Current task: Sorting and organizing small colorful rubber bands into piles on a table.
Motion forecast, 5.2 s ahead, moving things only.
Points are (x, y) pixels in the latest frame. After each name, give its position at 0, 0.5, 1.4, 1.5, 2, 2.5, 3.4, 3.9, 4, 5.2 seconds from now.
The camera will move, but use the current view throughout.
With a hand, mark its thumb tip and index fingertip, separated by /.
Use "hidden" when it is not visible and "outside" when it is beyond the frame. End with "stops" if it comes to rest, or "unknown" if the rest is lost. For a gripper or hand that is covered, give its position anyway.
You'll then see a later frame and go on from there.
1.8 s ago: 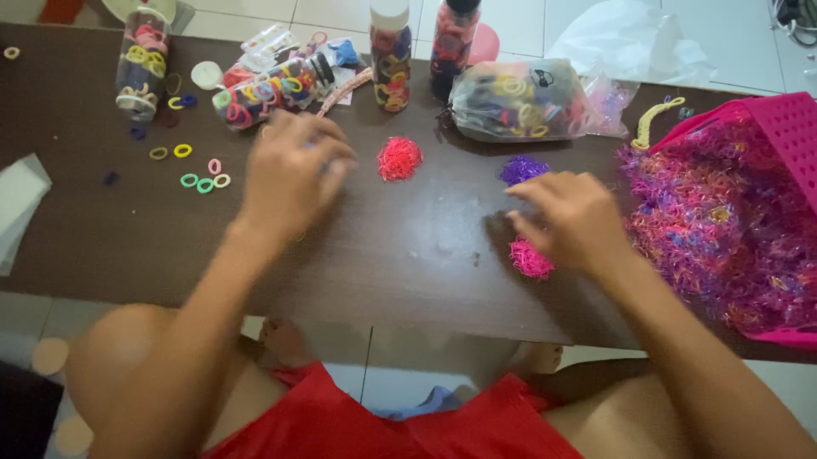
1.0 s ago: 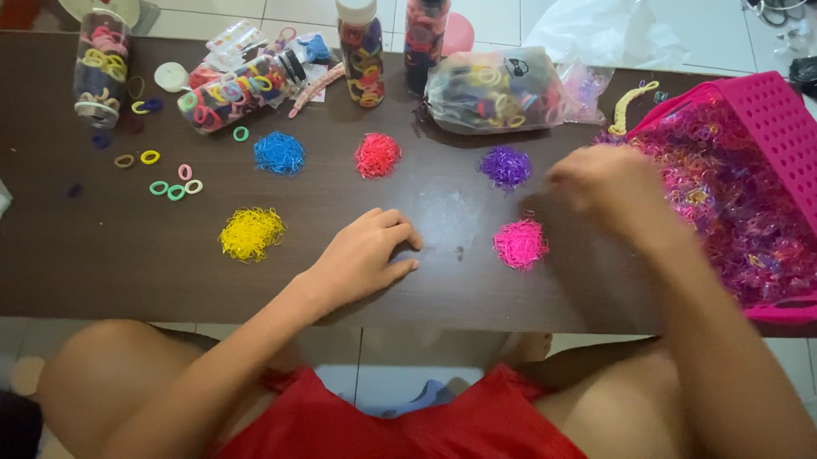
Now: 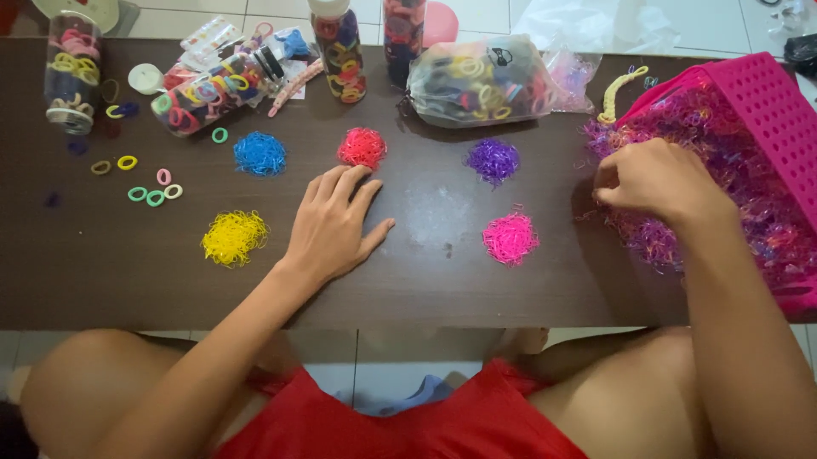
left hand: (391, 219)/(376, 181) (391, 218)/(382, 188) (393, 216)/(384, 187) (392, 216)/(384, 187) (393, 215)/(383, 187) (393, 215)/(384, 187) (394, 216)/(385, 185) (393, 215)/(384, 186) (393, 216)/(384, 186) (447, 237)/(447, 238)
right hand: (615, 197)/(608, 191) (593, 230)/(585, 221) (593, 183)/(593, 156) (610, 170)/(607, 156) (614, 195)/(607, 190) (625, 189)/(622, 172) (617, 186)/(608, 178) (615, 198)/(611, 181) (605, 208)/(599, 193) (453, 232)/(456, 228)

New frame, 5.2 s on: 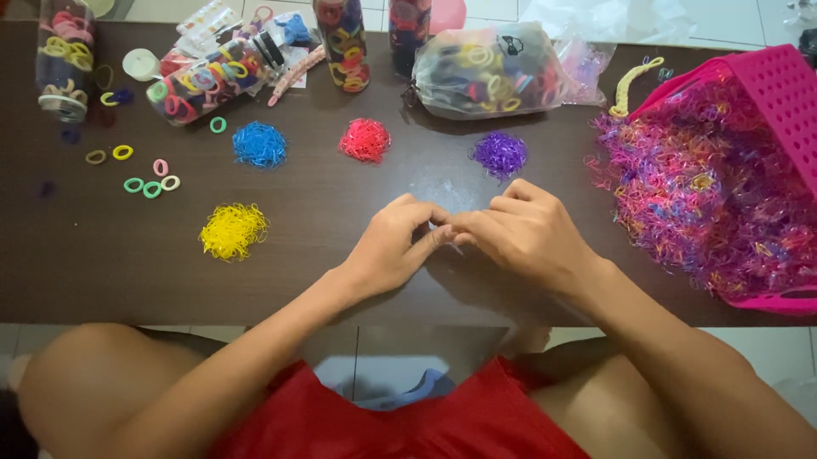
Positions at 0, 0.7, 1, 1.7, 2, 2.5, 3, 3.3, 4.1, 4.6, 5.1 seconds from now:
small red rubber band: (448, 227) (378, 136) hidden hidden hidden hidden hidden hidden hidden hidden hidden
small purple rubber band: hidden hidden hidden hidden hidden hidden hidden (585, 156) (571, 146) (553, 143) (532, 141)
left hand: (449, 230)/(448, 231) (378, 137)/(369, 137) (363, 127)/(357, 126) (440, 209)/(437, 199) stops
right hand: (456, 226)/(459, 221) (505, 198)/(505, 176) (600, 137)/(601, 123) (647, 169)/(639, 158) (640, 178)/(640, 154) (636, 170)/(639, 155) (612, 167)/(607, 153) (601, 167)/(591, 151) (575, 150)/(586, 141) (561, 152)/(571, 142) (544, 152)/(542, 141)

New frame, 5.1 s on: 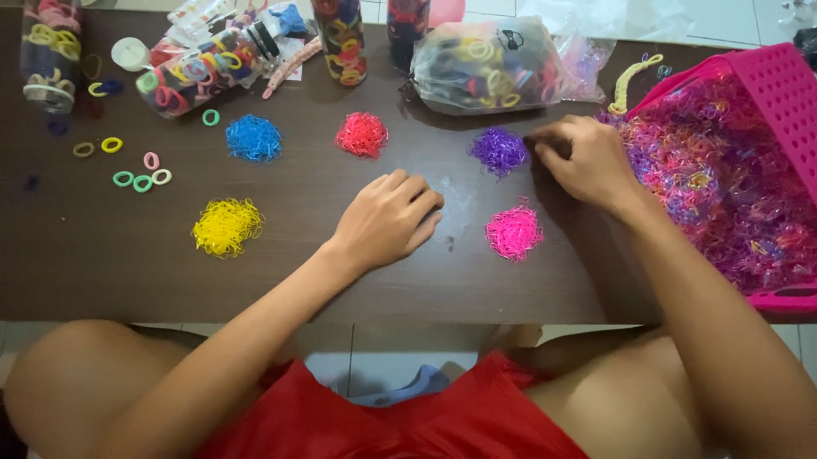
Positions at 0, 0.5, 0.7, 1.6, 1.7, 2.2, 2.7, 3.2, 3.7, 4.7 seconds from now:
small pink rubber band: hidden (577, 162) (517, 199) hidden hidden hidden hidden hidden hidden hidden
small pink rubber band: hidden hidden hidden hidden hidden (597, 163) (530, 215) (520, 209) hidden hidden
right hand: (539, 152)/(538, 141) (594, 172)/(582, 160) (535, 197)/(519, 193) (606, 174)/(610, 158) (606, 171)/(610, 156) (610, 164)/(608, 150) (546, 224)/(531, 211) (536, 214)/(525, 206) (556, 174)/(549, 161) (636, 135)/(640, 127)

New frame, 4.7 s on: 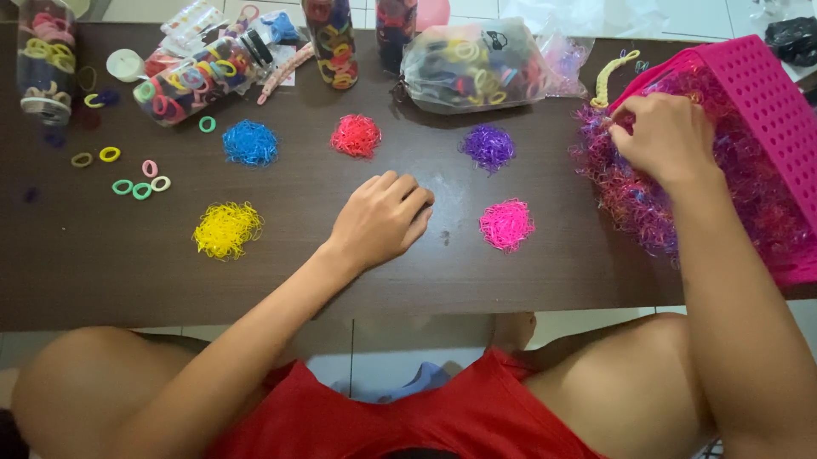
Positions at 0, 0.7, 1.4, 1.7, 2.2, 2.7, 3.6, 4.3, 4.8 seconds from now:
small yellow rubber band: (610, 122) (596, 125) (417, 205) (246, 190) hidden hidden hidden hidden hidden
small blue rubber band: hidden hidden hidden hidden hidden hidden hidden (507, 194) (414, 212)
left hand: (427, 205)/(426, 198) (429, 208)/(428, 199) (410, 206)/(408, 202) (231, 193)/(231, 187) (268, 201)/(259, 196) (284, 213)/(266, 192) (341, 248)/(324, 224) (392, 239)/(388, 203) (408, 213)/(407, 210)
right hand: (622, 129)/(625, 120) (603, 125)/(611, 120) (451, 217)/(442, 192) (468, 198)/(465, 187) (473, 195)/(470, 186) (569, 127)/(567, 118) (595, 153)/(604, 138) (517, 186)/(512, 173) (443, 233)/(443, 219)

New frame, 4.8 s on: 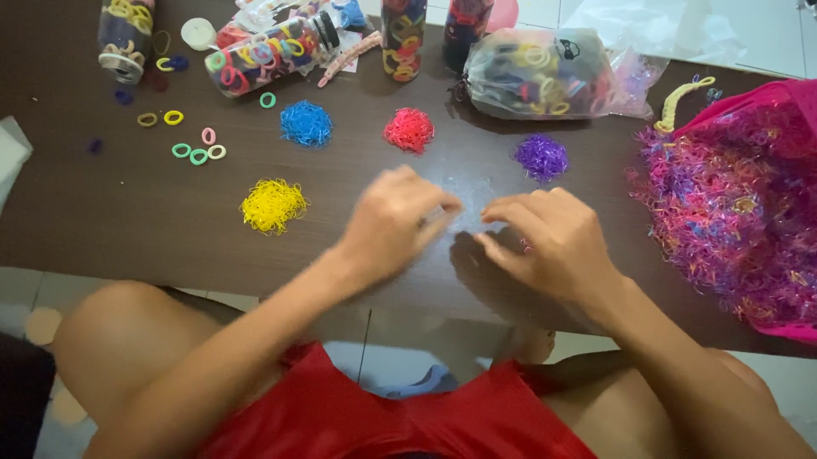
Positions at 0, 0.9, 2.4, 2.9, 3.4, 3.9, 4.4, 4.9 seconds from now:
small red rubber band: hidden hidden hidden (605, 161) (581, 171) (553, 176) (509, 211) (412, 128)
left hand: (453, 209)/(452, 205) (385, 166)/(375, 157) (425, 228)/(402, 216) (425, 227)/(402, 217) (573, 429)/(581, 351) (545, 423)/(576, 359) (499, 210)/(506, 200) (409, 127)/(415, 122)
right hand: (485, 232)/(489, 218) (663, 160)/(656, 149) (652, 174)/(653, 166) (617, 169)/(615, 155) (590, 179)/(598, 166) (564, 180)/(562, 168) (515, 210)/(519, 211) (538, 201)/(541, 186)

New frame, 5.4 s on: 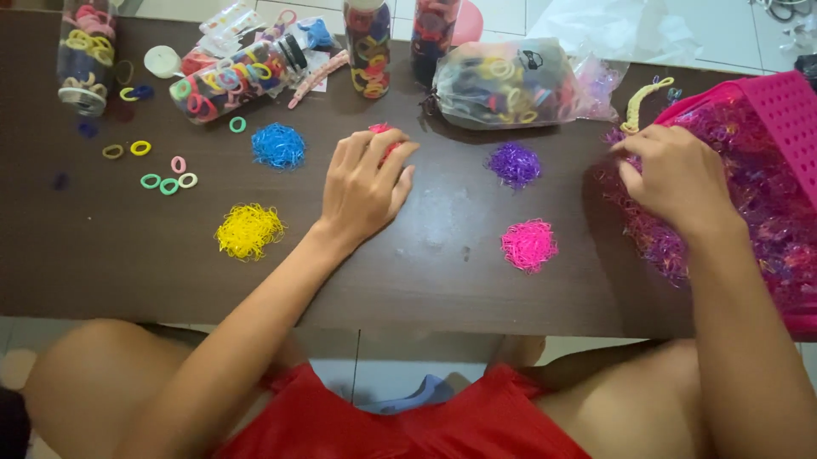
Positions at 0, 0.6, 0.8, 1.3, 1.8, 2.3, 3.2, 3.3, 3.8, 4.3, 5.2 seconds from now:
small purple rubber band: hidden hidden hidden hidden hidden (593, 184) (576, 164) (565, 183) (502, 187) hidden hidden
right hand: (629, 164)/(621, 148) (619, 186)/(623, 169) (626, 189)/(631, 181) (606, 180)/(608, 168) (613, 197)/(618, 184) (603, 186)/(604, 175) (580, 168)/(586, 158) (572, 191)/(576, 181) (507, 209)/(507, 193) (634, 168)/(628, 151) (605, 182)/(597, 169)

